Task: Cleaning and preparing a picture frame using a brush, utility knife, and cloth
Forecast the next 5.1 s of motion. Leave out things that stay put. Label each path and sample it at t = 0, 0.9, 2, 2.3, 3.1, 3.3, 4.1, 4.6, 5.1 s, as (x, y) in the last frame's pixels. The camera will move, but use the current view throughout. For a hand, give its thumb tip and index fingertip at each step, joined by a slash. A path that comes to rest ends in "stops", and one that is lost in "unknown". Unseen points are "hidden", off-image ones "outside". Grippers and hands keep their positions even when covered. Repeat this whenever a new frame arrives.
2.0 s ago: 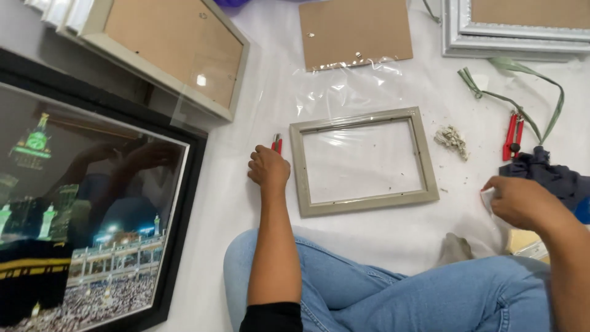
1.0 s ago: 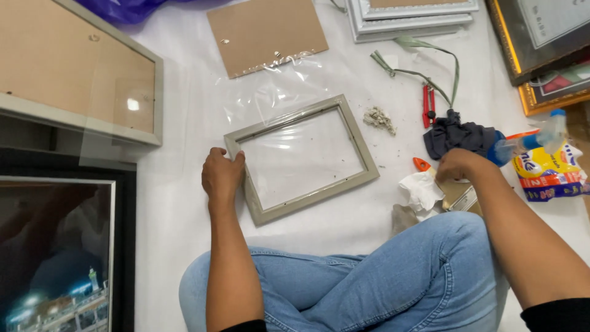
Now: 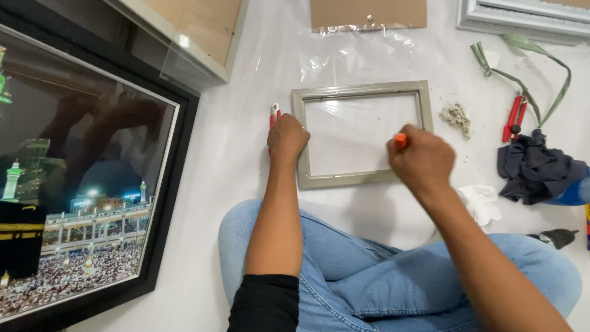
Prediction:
paintbrush with orange-tipped handle: (401, 142) (373, 144) (436, 93) (385, 118) (330, 145) (365, 127) (432, 140) (358, 87) (526, 126)
right hand: (396, 141)/(401, 141) (373, 150)/(373, 142) (437, 98)/(437, 94) (382, 125)/(384, 120) (339, 148)/(340, 148) (368, 134)/(371, 132) (428, 134)/(436, 137) (356, 108)/(356, 107) (503, 115)/(497, 123)

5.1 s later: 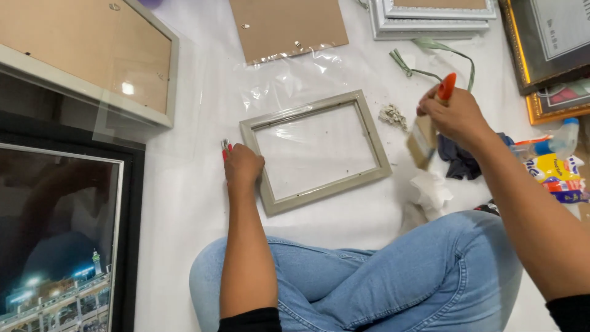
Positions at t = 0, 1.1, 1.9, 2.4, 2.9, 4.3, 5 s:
paintbrush with orange-tipped handle: (431, 123) (490, 167) stops
crumpled white tissue: (431, 193) (422, 190) (407, 103) (377, 120) (378, 124) (415, 101) hidden
clear glass pane: (143, 97) (143, 97) (143, 97) (143, 97) (124, 109) (313, 125) (316, 133)
left hand: (257, 160)/(250, 161) (235, 146)/(226, 147) (161, 133)/(130, 162) (149, 151)/(147, 145) (125, 151)/(127, 149) (239, 112)/(257, 98) (257, 117)/(272, 104)
right hand: (423, 105)/(422, 113) (428, 185)/(446, 185) (413, 94)/(405, 89) (378, 114)/(369, 108) (373, 108)/(367, 110) (390, 103)/(399, 87) (291, 188)/(286, 144)

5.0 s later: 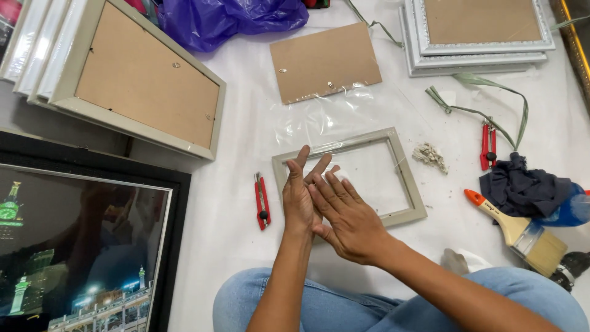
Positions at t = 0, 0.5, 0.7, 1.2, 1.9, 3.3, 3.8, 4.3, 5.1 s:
crumpled white tissue: hidden hidden hidden hidden (365, 156) (479, 135) (441, 130) (422, 138) (393, 148)
clear glass pane: (343, 175) (351, 174) (357, 175) (368, 186) (400, 207) (333, 177) (337, 172) (348, 177) (350, 145)
left hand: (286, 160)/(303, 147) (296, 160)/(325, 153) (298, 165)/(328, 157) (305, 170)/(347, 164) (358, 179)/(364, 178) (254, 175)/(279, 168) (258, 169)/(281, 164) (264, 164)/(287, 157) (275, 160)/(293, 145)
right hand: (313, 229)/(311, 186) (384, 150)/(413, 115) (312, 227)/(315, 174) (367, 154)/(393, 117) (368, 164)/(362, 138) (492, 116)/(486, 114) (460, 131)/(441, 111) (433, 126)/(427, 131) (426, 125)/(383, 131)

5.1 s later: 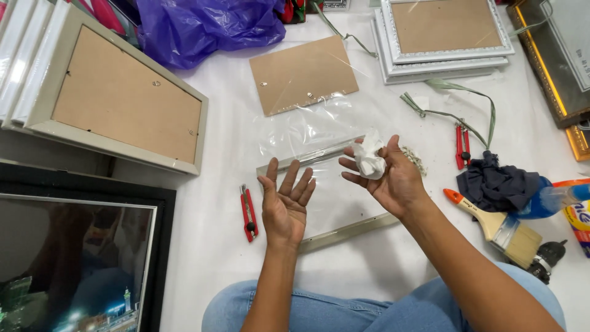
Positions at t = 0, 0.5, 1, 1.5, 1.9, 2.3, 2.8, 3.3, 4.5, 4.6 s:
crumpled white tissue: (370, 156) (412, 139) (368, 157) (376, 143) (383, 143) (378, 147) (375, 144) (362, 165) (356, 163) (364, 160)
clear glass pane: (327, 157) (363, 150) (332, 204) (330, 202) (331, 205) (329, 205) (329, 206) (332, 198) (318, 165) (319, 160)
left hand: (256, 177)/(273, 160) (301, 205)/(308, 162) (271, 176)/(295, 176) (286, 177)/(308, 181) (289, 177)/(310, 184) (294, 179)/(314, 186) (288, 177)/(309, 183) (271, 174)/(297, 174) (239, 185)/(256, 164) (253, 189)/(263, 159)
right hand: (398, 133)/(359, 140) (414, 132)/(406, 127) (373, 147)/(366, 142) (394, 144)/(384, 129) (398, 134)/(390, 130) (384, 139)/(381, 141) (389, 143)/(386, 134) (363, 154)/(363, 157) (384, 146)/(360, 146) (384, 145)/(369, 142)

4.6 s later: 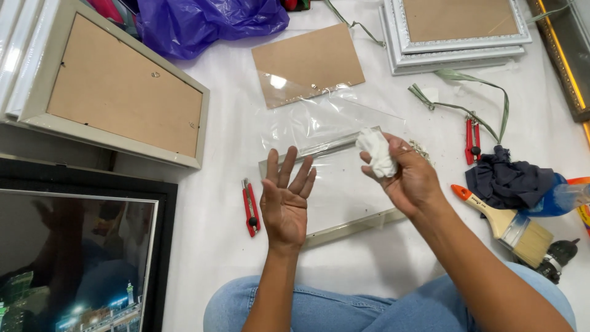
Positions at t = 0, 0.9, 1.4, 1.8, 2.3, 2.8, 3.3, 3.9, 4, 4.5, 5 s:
crumpled white tissue: (376, 153) (416, 126) (409, 133) (399, 133) (383, 150) (422, 127) (309, 207) (355, 189) (310, 201) (330, 184) (374, 145)
clear glass pane: (330, 152) (333, 181) (332, 183) (333, 182) (315, 166) (304, 149) (333, 158) (335, 161) (337, 162) (356, 168) (361, 173)
left hand: (261, 181)/(272, 149) (263, 171)/(280, 166) (264, 171)/(282, 166) (263, 169)/(282, 166) (233, 168)/(250, 161) (232, 165)/(245, 154) (269, 169)/(280, 157) (277, 167)/(290, 155) (277, 168)/(290, 157) (305, 172)/(315, 161) (312, 171)/(329, 164)
right hand: (398, 138)/(382, 135) (434, 131)/(416, 113) (424, 128)/(414, 127) (405, 126)/(405, 136) (388, 150)/(395, 160) (434, 130)/(431, 133) (315, 220)/(309, 219) (345, 178)/(340, 179) (312, 211)/(306, 215) (333, 186)/(334, 185) (371, 148)/(373, 157)

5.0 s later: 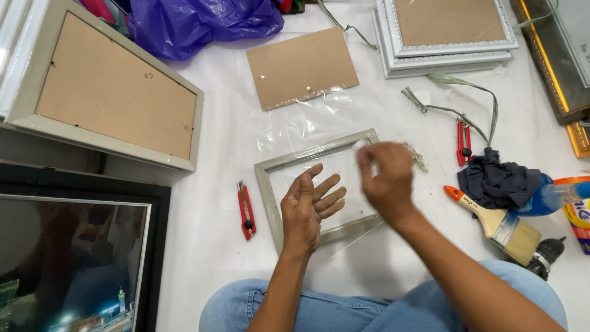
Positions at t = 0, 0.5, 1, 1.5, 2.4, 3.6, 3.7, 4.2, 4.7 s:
crumpled white tissue: (362, 148) (421, 121) (416, 118) (346, 155) (390, 148) (366, 147) (315, 197) (350, 165) (382, 138)
clear glass pane: (350, 175) (351, 178) (349, 181) (356, 183) (344, 172) (328, 165) (328, 162) (317, 162) (315, 162)
left hand: (302, 174)/(319, 167) (292, 174)/(323, 173) (290, 174)/(320, 174) (300, 174)/(333, 175) (284, 173)/(316, 170) (257, 167)/(292, 160) (253, 168)/(286, 159) (233, 170)/(268, 157) (229, 168)/(264, 157)
right hand: (360, 150)/(361, 159) (417, 120)/(419, 126) (410, 120)/(414, 124) (344, 160)/(347, 164) (383, 138)/(382, 143) (364, 152)/(365, 158) (311, 207)/(317, 212) (345, 164)/(347, 173) (380, 142)/(383, 144)

